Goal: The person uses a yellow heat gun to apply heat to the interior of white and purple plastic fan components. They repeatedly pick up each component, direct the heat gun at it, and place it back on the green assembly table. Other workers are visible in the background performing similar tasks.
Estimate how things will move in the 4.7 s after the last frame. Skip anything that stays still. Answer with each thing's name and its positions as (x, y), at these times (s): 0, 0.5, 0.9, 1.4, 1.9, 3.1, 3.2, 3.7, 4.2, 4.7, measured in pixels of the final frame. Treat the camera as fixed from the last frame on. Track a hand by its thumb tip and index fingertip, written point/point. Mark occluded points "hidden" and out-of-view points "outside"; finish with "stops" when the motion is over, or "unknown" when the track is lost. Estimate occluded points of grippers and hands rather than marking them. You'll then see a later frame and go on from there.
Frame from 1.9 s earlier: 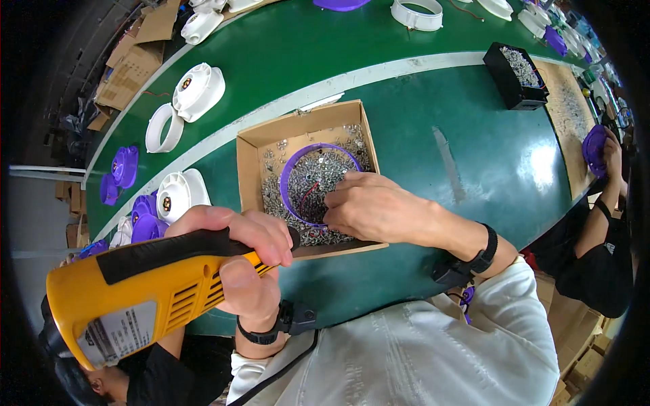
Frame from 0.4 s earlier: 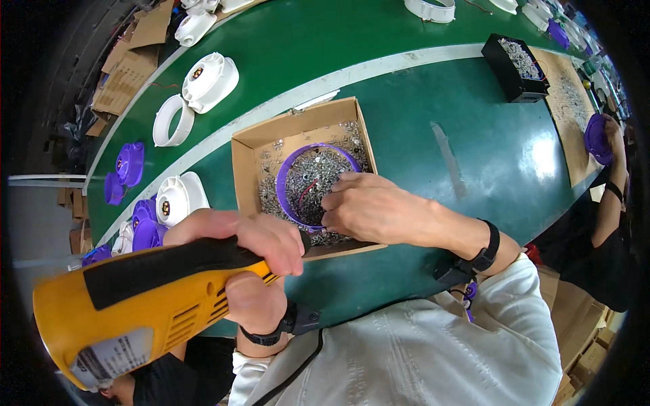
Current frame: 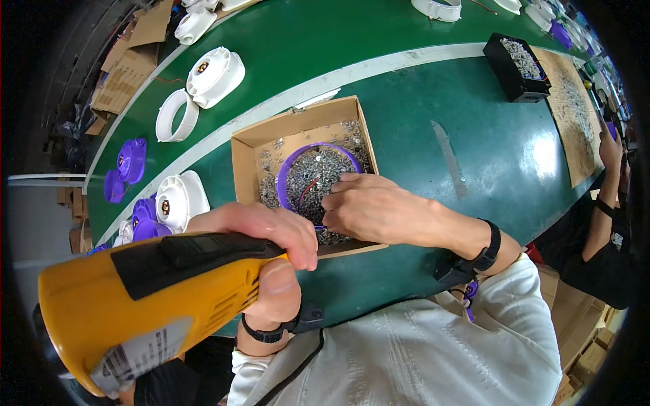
yellow and black power tool: (157, 302) (152, 314) (173, 302) (197, 287) (208, 280) (181, 334) (173, 344) (156, 345) (169, 318) (168, 306)
purple plastic ring: (320, 186) (325, 183) (326, 180) (339, 64) (339, 2) stops
white plastic ring: (177, 116) (177, 116) (177, 116) (177, 116) (177, 116) (245, 191) (276, 205) (294, 193) (297, 185) (298, 183)
left hand: (261, 274)/(248, 197) (278, 273)/(248, 217) (209, 291)/(197, 242) (224, 277)/(213, 242) (233, 271)/(220, 241) (198, 323)/(179, 287) (191, 334)/(168, 299) (186, 341)/(171, 285) (216, 309)/(203, 229) (230, 301)/(209, 223)
right hand: (339, 229)/(348, 222) (340, 225)/(345, 220) (326, 231)/(330, 216) (310, 60)/(314, 60) (273, 41)/(263, 21) (277, 129)/(265, 112) (303, 155)/(289, 135) (335, 224)/(324, 210) (317, 224)/(324, 216) (316, 225)/(325, 218)

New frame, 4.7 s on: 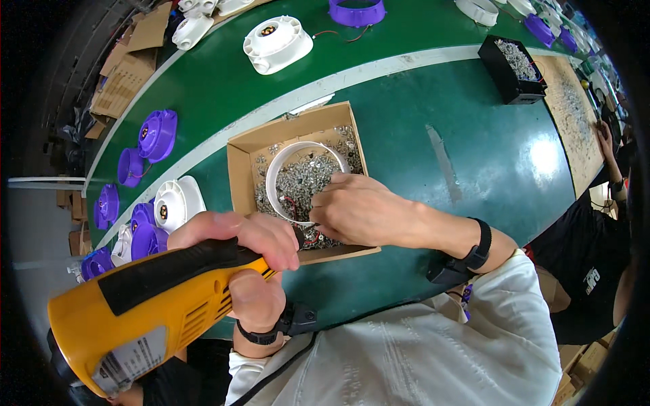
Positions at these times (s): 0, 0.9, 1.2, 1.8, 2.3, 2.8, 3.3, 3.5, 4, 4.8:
yellow and black power tool: (154, 304) (151, 300) (152, 299) (138, 297) (149, 301) (164, 293) (165, 286) (179, 311) (150, 350) (175, 310)
left hand: (236, 300)/(212, 208) (224, 297)/(218, 196) (243, 288)/(229, 190) (240, 263)/(215, 194) (249, 289)/(233, 174) (285, 277)/(257, 170) (290, 268)/(261, 170) (323, 263)/(281, 176) (189, 356)/(140, 256) (205, 294)/(191, 252)
right hand: (324, 230)/(334, 222) (324, 231)/(334, 223) (324, 231)/(336, 223) (327, 229)/(335, 221) (333, 230)/(340, 221) (332, 227)/(339, 221) (332, 224)/(340, 219) (331, 225)/(336, 219) (333, 227)/(334, 216) (323, 225)/(321, 209)

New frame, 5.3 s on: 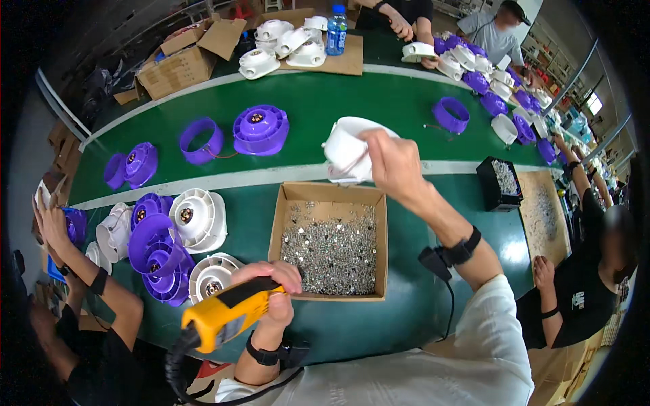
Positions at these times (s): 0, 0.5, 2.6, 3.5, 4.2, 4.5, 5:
yellow and black power tool: (232, 310) (261, 304) (251, 269) (273, 253) (271, 230) (278, 232) (266, 233)
white plastic ring: (357, 149) (356, 105) (416, 113) stops
purple plastic ring: (201, 140) (201, 140) (332, 239) (329, 242) (314, 237) (311, 237) (327, 238)
left hand: (278, 302)/(262, 268) (304, 291)/(282, 265) (317, 272)/(295, 222) (335, 258)/(309, 217) (320, 234)/(309, 205) (319, 234)/(308, 211) (303, 235)/(297, 196)
right hand: (365, 143)/(366, 141) (349, 111)/(337, 88) (337, 279)/(342, 271) (337, 281)/(344, 275) (324, 275)/(330, 270) (324, 275)/(330, 270) (339, 277)/(343, 273)

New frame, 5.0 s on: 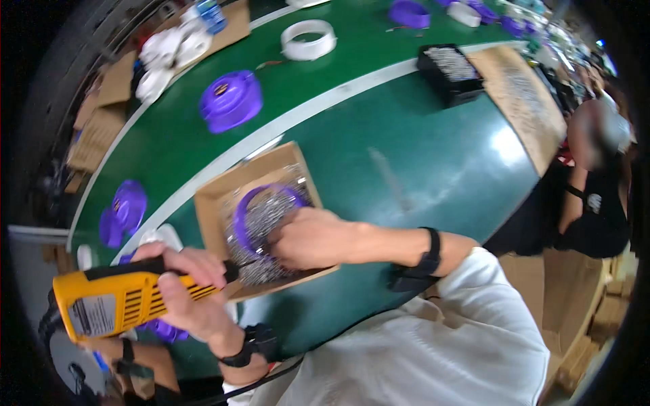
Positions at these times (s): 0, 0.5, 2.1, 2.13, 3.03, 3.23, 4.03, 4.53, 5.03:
yellow and black power tool: (127, 296) (141, 314) hidden hidden hidden hidden (174, 322) (175, 322) (178, 318)
purple plastic ring: (269, 220) (277, 223) (252, 225) (251, 226) (241, 216) (234, 208) (275, 183) (278, 181) (256, 46)
left hand: (154, 281)/(147, 241) (196, 298)/(181, 247) (169, 299)/(178, 281) (167, 299)/(182, 286) (165, 317)/(196, 308) (172, 314)/(201, 303) (191, 307)/(179, 282) (195, 303)/(182, 280) (199, 300)/(188, 279)
right hand: (289, 260)/(294, 253) (286, 266)/(292, 254) (277, 265)/(281, 251) (276, 265)/(281, 251) (240, 251)/(247, 237) (231, 240)/(239, 226) (228, 248)/(228, 225) (207, 189)/(223, 191) (205, 62)/(215, 55)

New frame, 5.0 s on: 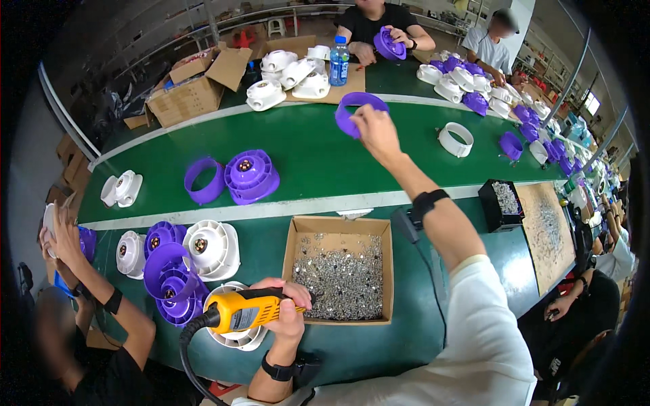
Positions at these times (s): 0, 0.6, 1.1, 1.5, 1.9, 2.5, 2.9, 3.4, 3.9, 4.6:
yellow and black power tool: (246, 309) (276, 304) (295, 309) (300, 299) (271, 319) (243, 348) (267, 330) (289, 311) (294, 300) (311, 288)
purple plastic ring: (362, 115) (380, 119) stops
purple plastic ring: (204, 180) (204, 180) (205, 189) (183, 174) (327, 282) (373, 277) (356, 273) (359, 267) (354, 265) (361, 263)
left hand: (288, 303)/(274, 281) (308, 296)/(291, 277) (325, 299)/(309, 282) (326, 293)/(309, 280) (304, 302)/(279, 281) (287, 350)/(273, 295) (317, 332)/(300, 277) (338, 308)/(323, 261) (352, 300)/(335, 257) (364, 286)/(340, 250)
right hand: (352, 118)/(360, 117) (273, 187)/(269, 177) (225, 190)/(221, 188) (228, 177)/(214, 167) (336, 282)/(331, 266) (388, 296)/(378, 288) (342, 316)/(338, 298) (362, 297)/(355, 286) (352, 306)/(353, 298) (353, 305)/(357, 299)

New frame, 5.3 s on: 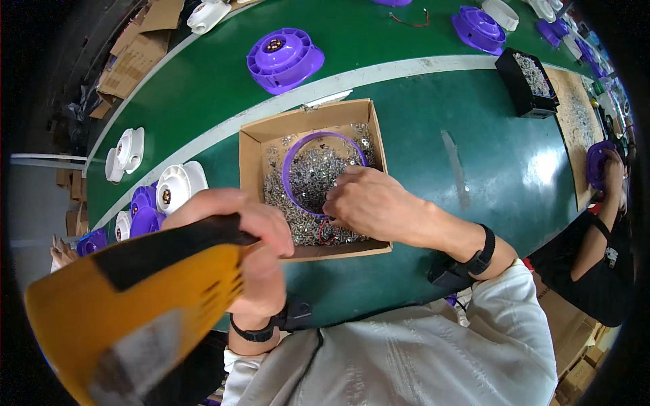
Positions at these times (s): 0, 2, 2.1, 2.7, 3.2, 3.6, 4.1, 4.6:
yellow and black power tool: (137, 304) (174, 303) (173, 304) (144, 322) (158, 312) (160, 312) (187, 281) (196, 270)
purple plastic ring: (325, 175) (321, 176) (320, 177) (325, 173) (322, 175) (319, 182) (274, 102) (311, 42)
left hand: (241, 258)/(223, 172) (325, 270)/(283, 194) (325, 266)/(285, 195) (181, 325)/(171, 229) (189, 298)/(177, 240) (176, 301)/(168, 256) (217, 265)/(205, 233) (221, 254)/(214, 225)
right hand: (340, 223)/(343, 212) (337, 226)/(339, 215) (337, 225)/(339, 214) (334, 223)/(334, 201) (328, 221)/(330, 204) (318, 208)/(312, 201) (295, 73)/(293, 76) (306, 15)/(313, 17)

